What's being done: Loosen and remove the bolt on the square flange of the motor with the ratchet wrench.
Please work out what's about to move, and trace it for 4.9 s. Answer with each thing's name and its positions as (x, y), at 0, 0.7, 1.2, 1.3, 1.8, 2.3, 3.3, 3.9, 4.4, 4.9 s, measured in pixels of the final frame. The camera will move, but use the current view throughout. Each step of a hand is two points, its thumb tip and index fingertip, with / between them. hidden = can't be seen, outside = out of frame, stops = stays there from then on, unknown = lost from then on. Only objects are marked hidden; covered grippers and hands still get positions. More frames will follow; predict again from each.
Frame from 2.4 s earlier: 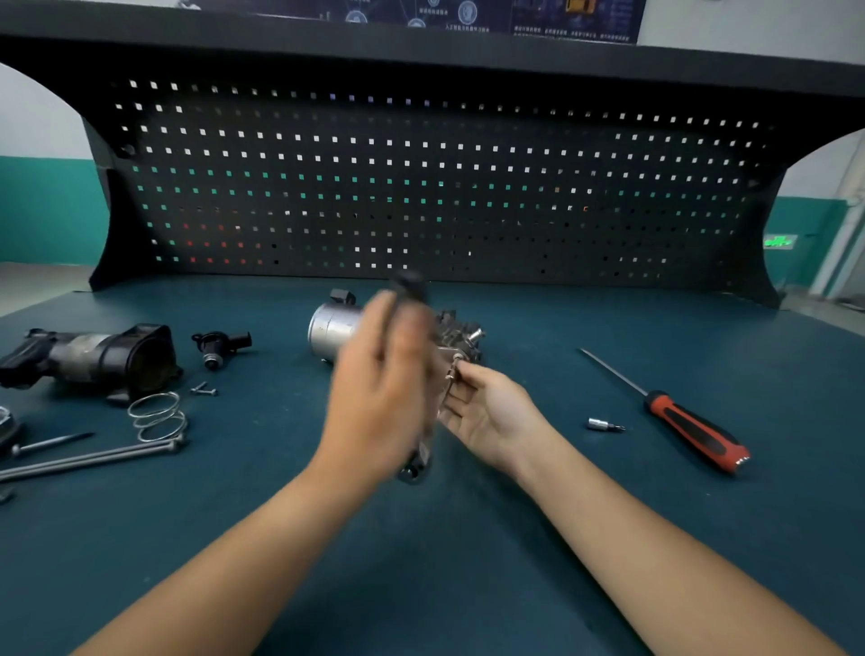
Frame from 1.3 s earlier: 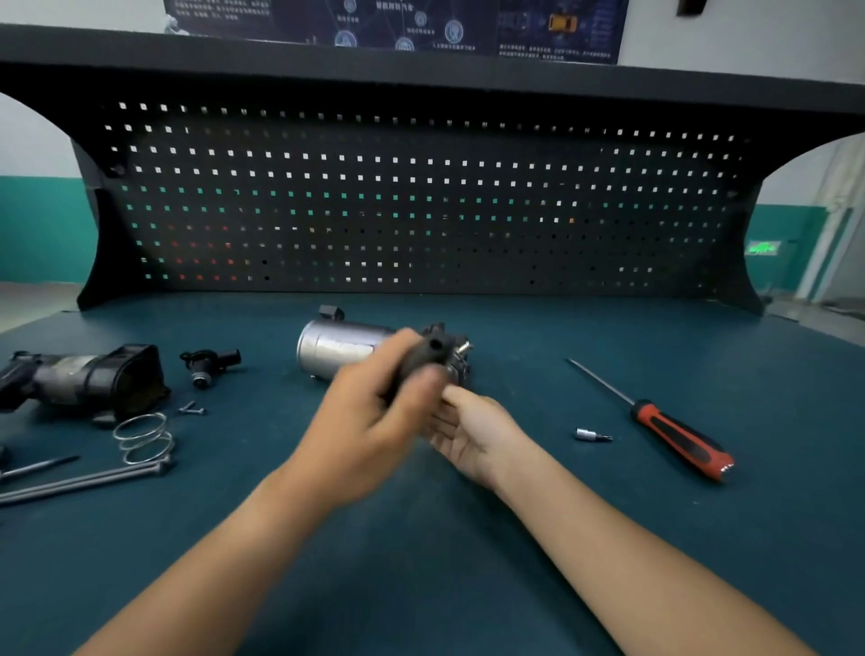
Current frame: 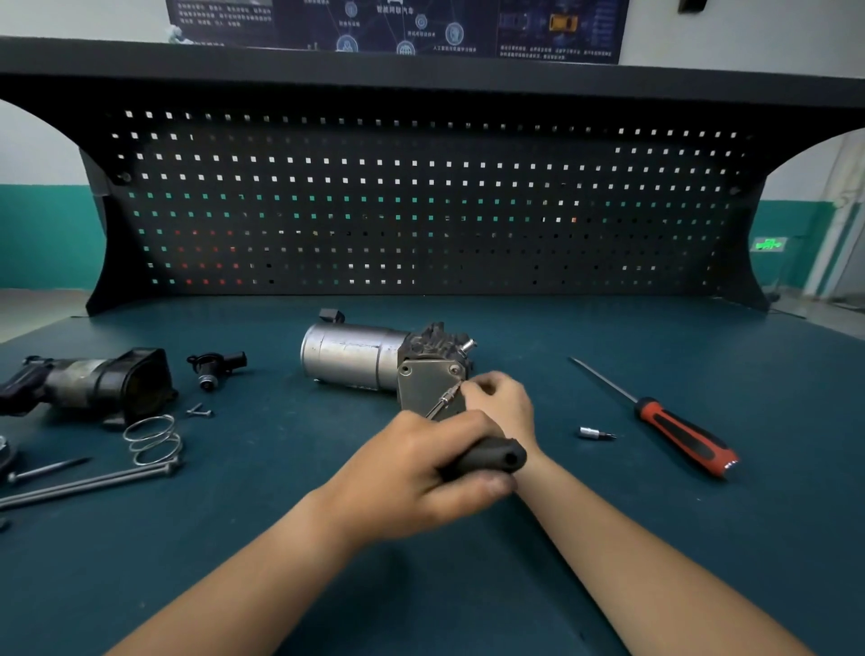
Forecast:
black-handled ratchet wrench: (439, 461) (438, 468) (438, 466) (436, 467) (438, 469) (441, 478) (374, 408) (388, 417) (387, 407) (375, 408)
silver cylindrical motor: (385, 358) (384, 359) (384, 358) (383, 359) (384, 360) (383, 360) (409, 354) (382, 354) stops
left hand: (510, 470)/(505, 455) (542, 465)/(504, 453) (535, 471)/(495, 457) (534, 466)/(495, 452) (551, 457)/(499, 455) (547, 485)/(504, 473) (361, 284)/(386, 334) (368, 324)/(395, 356) (374, 294)/(393, 334) (366, 283)/(379, 335)
right hand: (468, 380)/(459, 393) (444, 377)/(445, 356) (440, 378)/(442, 358) (440, 378)/(442, 358) (442, 381)/(442, 361) (442, 382)/(443, 362) (438, 382)/(435, 353) (444, 384)/(428, 390) (452, 381)/(430, 390) (442, 382)/(424, 393)

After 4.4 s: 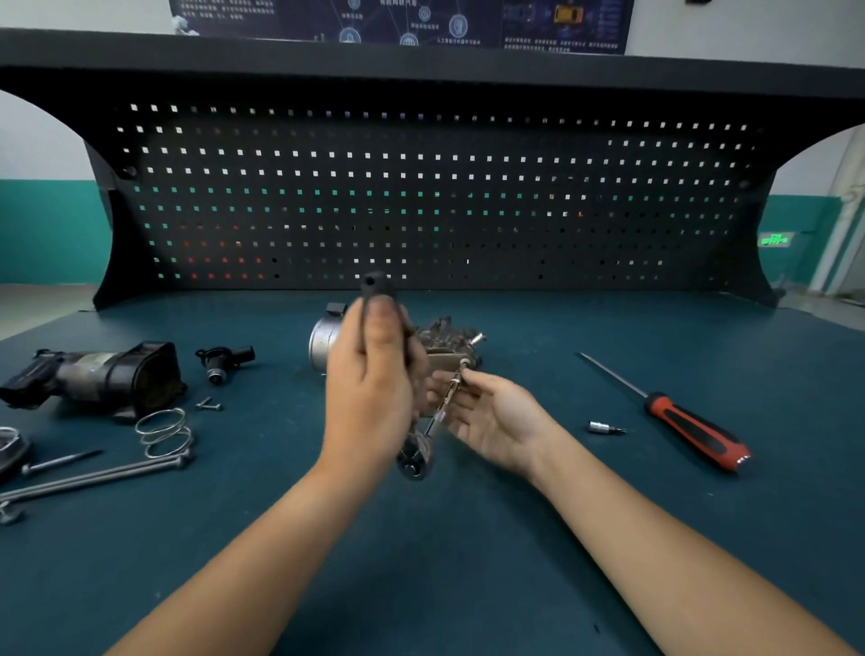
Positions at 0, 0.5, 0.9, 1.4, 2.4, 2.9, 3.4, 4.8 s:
black-handled ratchet wrench: (403, 399) (391, 400) (452, 496) (456, 480) (369, 395) (375, 397) (411, 407) (382, 403)
left hand: (390, 286)/(407, 327) (382, 274)/(394, 327) (562, 526)/(515, 493) (564, 494)/(531, 483) (338, 268)/(371, 325) (356, 273)/(385, 323) (424, 303)/(433, 333) (386, 294)/(402, 355)
right hand: (461, 375)/(439, 384) (452, 376)/(433, 387) (436, 377)/(429, 386) (443, 384)/(439, 393) (444, 375)/(435, 381) (447, 379)/(428, 384) (450, 379)/(432, 388) (443, 378)/(433, 384)

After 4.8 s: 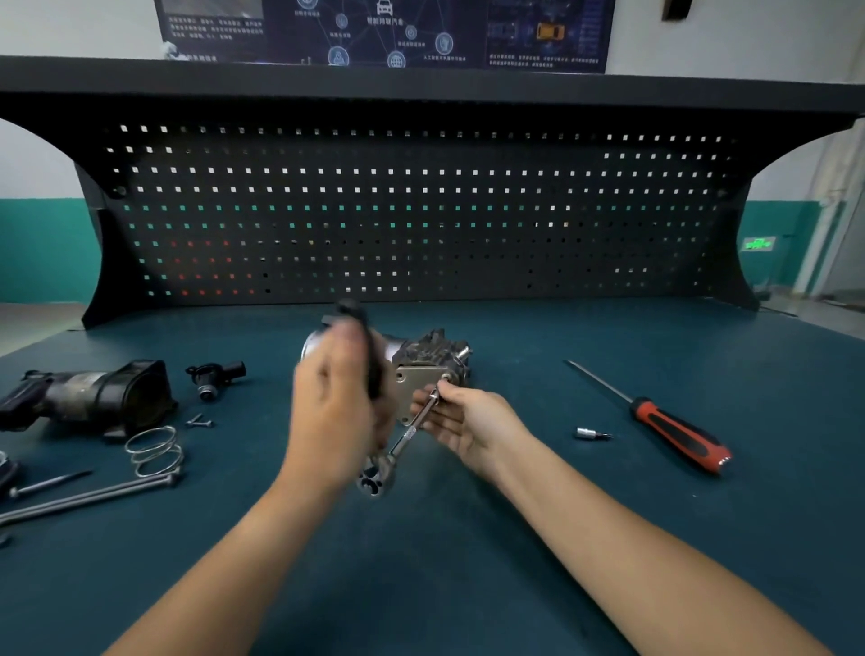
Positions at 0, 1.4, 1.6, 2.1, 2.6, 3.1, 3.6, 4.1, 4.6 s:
black-handled ratchet wrench: (368, 417) (472, 494) (382, 416) (409, 434) (459, 465) (459, 478) (369, 416) (406, 436) (430, 517)
left hand: (370, 311)/(387, 369) (571, 520)/(544, 497) (340, 301)/(390, 364) (433, 346)/(436, 397) (507, 455)/(477, 469) (525, 480)/(510, 474) (296, 323)/(359, 366) (449, 419)/(433, 441) (521, 536)/(484, 507)
right hand: (431, 389)/(422, 396) (422, 387)/(420, 397) (435, 389)/(421, 391) (435, 385)/(416, 388) (436, 388)/(422, 388) (435, 377)/(432, 385) (442, 373)/(440, 385) (456, 362)/(442, 377) (457, 367)/(448, 382)

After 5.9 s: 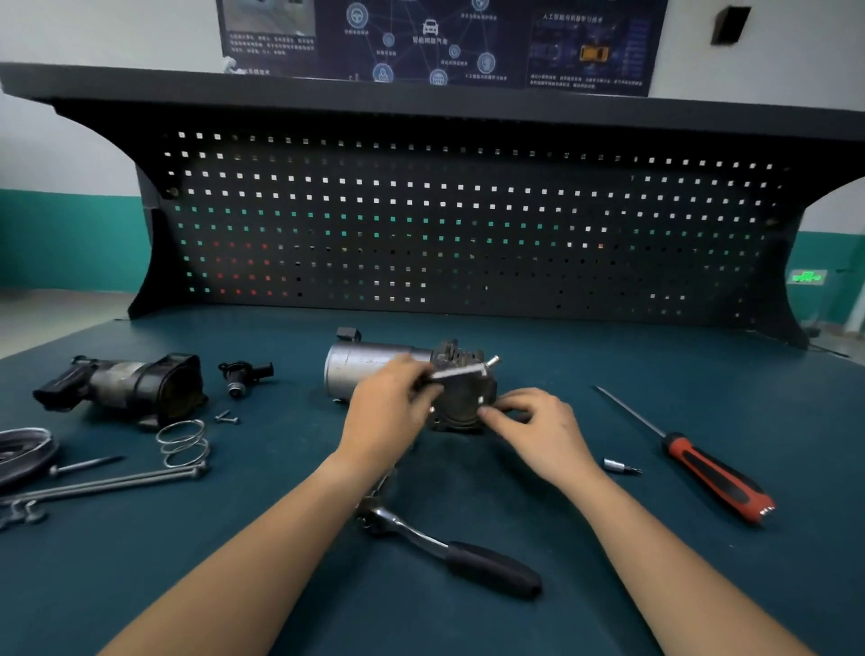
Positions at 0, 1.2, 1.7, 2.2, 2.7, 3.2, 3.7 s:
black-handled ratchet wrench: (446, 552) (446, 552) (446, 552) (445, 545) (572, 530) (535, 460) (572, 473)
square metal cover plate: (456, 375) outside outside hidden hidden hidden hidden
short flange bolt: (482, 402) (34, 535) hidden hidden hidden hidden hidden
left hand: (433, 378)/(430, 364) outside outside outside/(5, 437) (482, 410)/(473, 401) (507, 415)/(519, 426) (550, 417)/(539, 398)
right hand: (480, 403)/(482, 404) (19, 537)/(26, 538) outside (367, 538)/(400, 506) (571, 535)/(590, 567) (619, 419)/(622, 408) (699, 470)/(675, 449)

